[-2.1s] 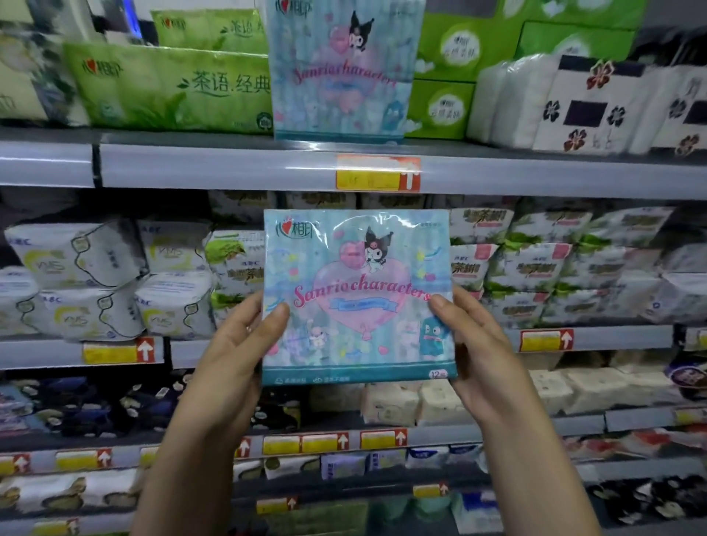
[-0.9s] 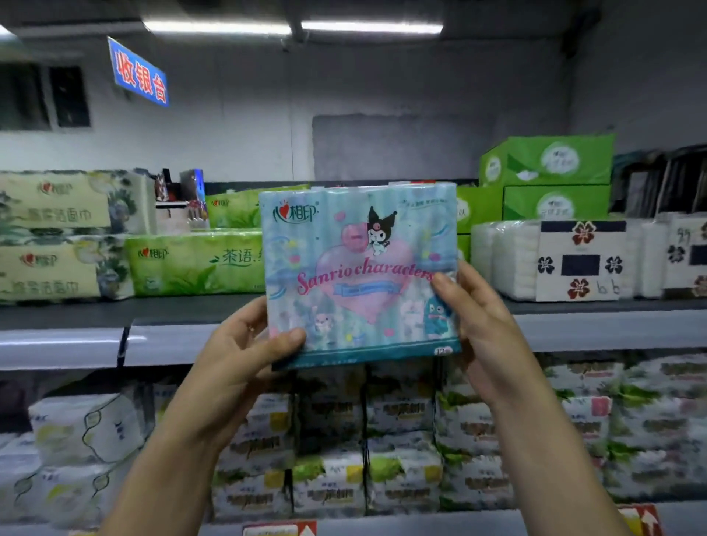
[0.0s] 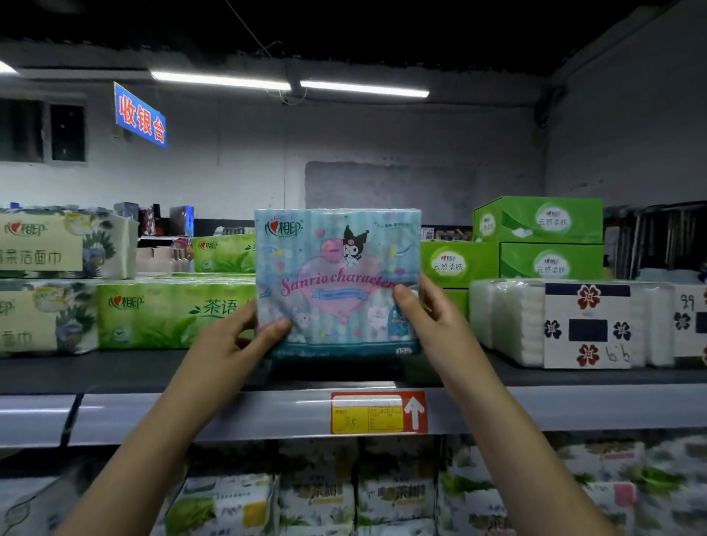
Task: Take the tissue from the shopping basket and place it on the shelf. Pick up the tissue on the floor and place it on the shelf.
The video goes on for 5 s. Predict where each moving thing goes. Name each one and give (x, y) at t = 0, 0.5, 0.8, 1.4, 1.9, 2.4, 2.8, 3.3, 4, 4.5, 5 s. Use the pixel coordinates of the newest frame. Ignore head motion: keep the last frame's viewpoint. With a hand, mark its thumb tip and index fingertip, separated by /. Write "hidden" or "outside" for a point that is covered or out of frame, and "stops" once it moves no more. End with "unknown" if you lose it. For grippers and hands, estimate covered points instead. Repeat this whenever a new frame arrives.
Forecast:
blue Sanrio tissue pack: (338, 283) (344, 293) (346, 305) (341, 313) (344, 314) (346, 313) (346, 313) (346, 313) hidden hidden hidden
left hand: (284, 323)/(296, 300) (297, 332)/(291, 325) (302, 343)/(284, 346) (302, 350)/(278, 354) (297, 354)/(277, 335) (282, 354)/(275, 331) (204, 457)/(207, 425) unknown
right hand: (397, 288)/(388, 269) (390, 301)/(391, 280) (389, 315)/(395, 300) (381, 323)/(391, 311) (388, 332)/(408, 296) (434, 339)/(426, 329) (388, 400)/(379, 380) outside unknown

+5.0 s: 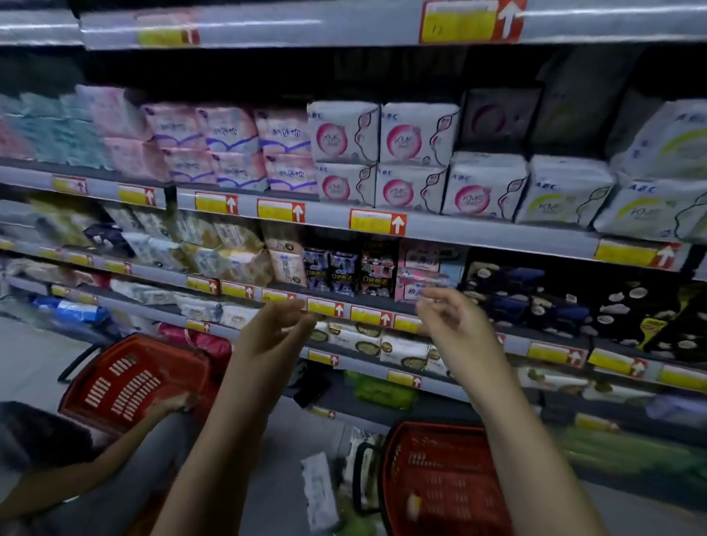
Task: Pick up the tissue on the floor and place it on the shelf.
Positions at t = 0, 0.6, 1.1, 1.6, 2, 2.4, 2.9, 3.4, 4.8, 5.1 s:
leaf-print facial tissue pack: (319, 492) (319, 492) (319, 492) (319, 492) (319, 492) (319, 489) (327, 484) (336, 452) (363, 351) (370, 323)
left hand: (322, 315)/(315, 302) (300, 411)/(300, 403) (355, 475)/(350, 468) (361, 494)/(368, 485) (308, 491)/(301, 492) (318, 489)/(323, 490) (326, 495)/(318, 480) (331, 480)/(318, 427) (285, 364)/(292, 300) (253, 352)/(274, 252)
right hand: (417, 296)/(415, 284) (388, 406)/(392, 398) (370, 471)/(374, 458) (341, 466)/(342, 455) (355, 483)/(359, 481) (331, 488)/(331, 492) (338, 493)/(336, 501) (369, 449)/(358, 461) (456, 388)/(456, 354) (491, 357)/(506, 304)

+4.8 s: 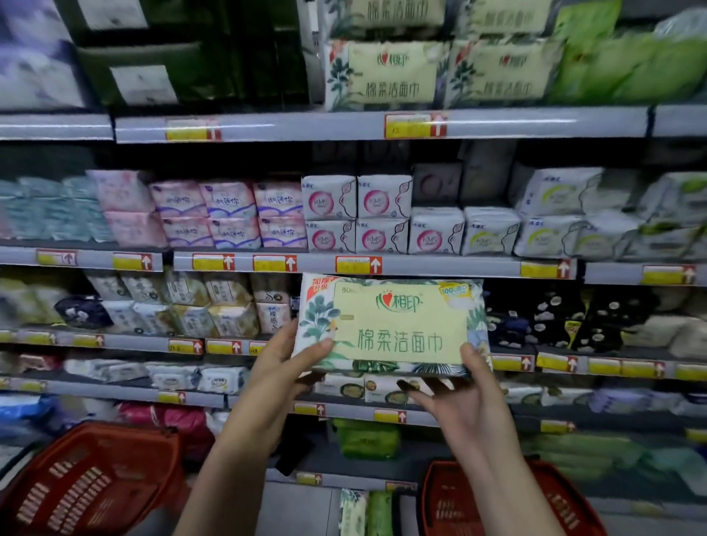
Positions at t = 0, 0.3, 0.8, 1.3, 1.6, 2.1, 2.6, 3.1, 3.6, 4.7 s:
leaf-print facial tissue pack: (392, 326) (397, 302) (455, 205) (567, 130) (593, 103) (597, 38) outside outside outside (521, 1)
left hand: (340, 344)/(323, 315) (332, 325)/(310, 279) (399, 239)/(368, 206) (522, 149)/(479, 139) (555, 117)/(503, 114) (536, 62)/(522, 43) (519, 9)/outside (482, 13)/outside (467, 36)/outside (497, 53)/(485, 46)
right hand: (453, 341)/(446, 331) (470, 312)/(470, 296) (538, 230)/(534, 213) (642, 141)/(615, 134) (661, 118)/(661, 102) (688, 34)/(661, 41) outside outside (560, 1)/(565, 4) (615, 23)/(611, 14)

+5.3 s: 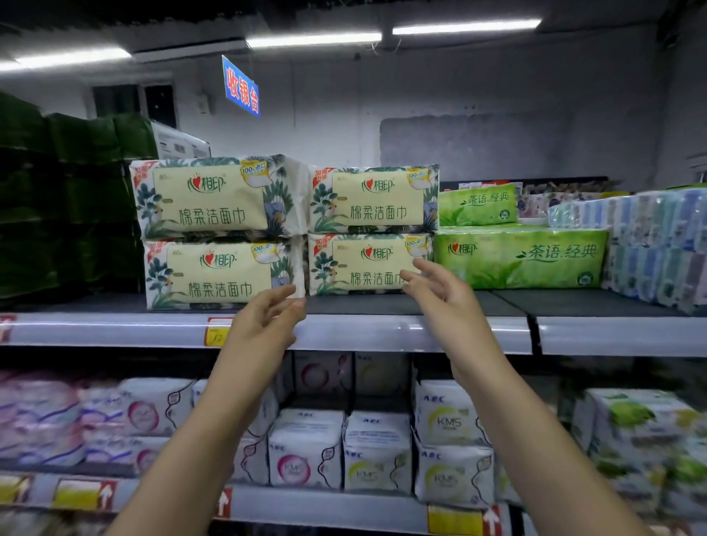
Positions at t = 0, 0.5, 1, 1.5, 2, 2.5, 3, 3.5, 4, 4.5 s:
left hand: (299, 298)/(300, 281) (229, 303)/(232, 288) (16, 349)/(24, 323) outside outside outside outside outside outside outside
right hand: (409, 279)/(406, 254) (366, 274)/(371, 253) (215, 331)/(244, 299) (85, 398)/(139, 355) (112, 391)/(147, 353) (147, 439)/(151, 416) outside/(149, 532) outside outside outside

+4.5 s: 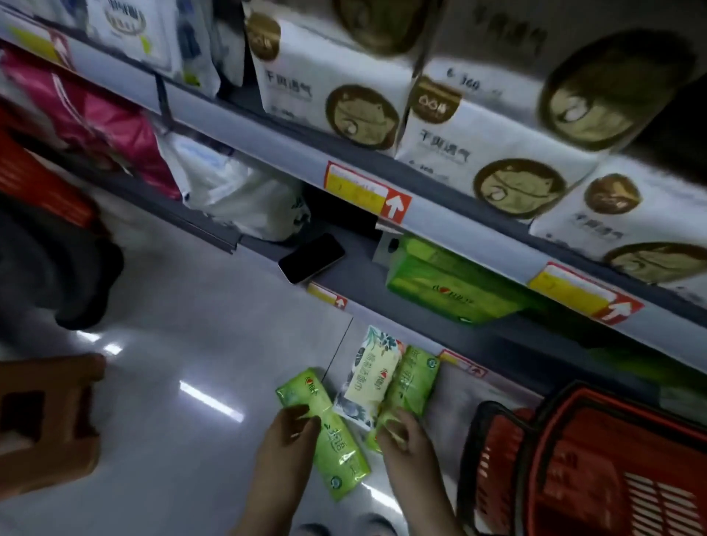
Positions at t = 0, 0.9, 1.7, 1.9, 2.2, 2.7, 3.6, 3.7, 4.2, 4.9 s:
leaf-print facial tissue pack: (369, 377) (371, 368) (354, 385) (354, 393) (354, 410) (398, 437) hidden hidden hidden hidden
left hand: (323, 419)/(318, 409) (337, 391)/(346, 394) (319, 408)/(308, 407) (326, 411)/(314, 407) (337, 412)/(331, 405) (334, 410)/(303, 364) unknown
right hand: (379, 430)/(383, 412) (342, 393)/(389, 393) (340, 424)/(385, 404) (337, 439)/(388, 410) (342, 464)/(389, 409) outside/(474, 410) unknown

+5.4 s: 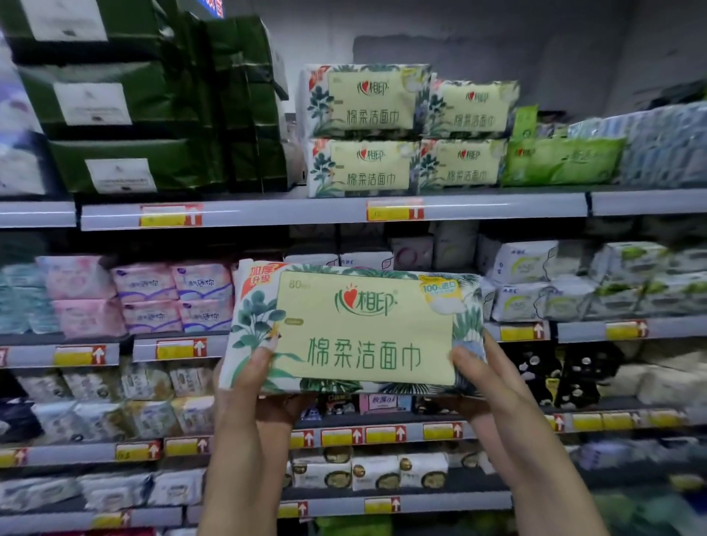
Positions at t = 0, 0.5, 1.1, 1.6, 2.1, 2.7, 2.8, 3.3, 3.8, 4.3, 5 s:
leaf-print facial tissue pack: (356, 329) (494, 275) (597, 244) (585, 216) (555, 200) (534, 152) (523, 144) (503, 141) (485, 162) (482, 165) (479, 166)
left hand: (276, 368)/(273, 325) (441, 288)/(383, 269) (565, 262)/(499, 246) (562, 228)/(495, 222) (522, 208)/(469, 211) (496, 159)/(458, 161) (490, 151)/(463, 152) (464, 157)/(464, 152) (445, 180)/(431, 177) (444, 181)/(425, 170) (422, 186)/(430, 176)
right hand: (456, 378)/(473, 318) (638, 319)/(593, 268) outside/(659, 238) (680, 238)/(619, 212) (640, 214)/(591, 198) (600, 168)/(581, 152) (570, 159)/(566, 140) (541, 154)/(543, 136) (524, 165)/(521, 149) (517, 170)/(518, 155) (513, 172)/(515, 169)

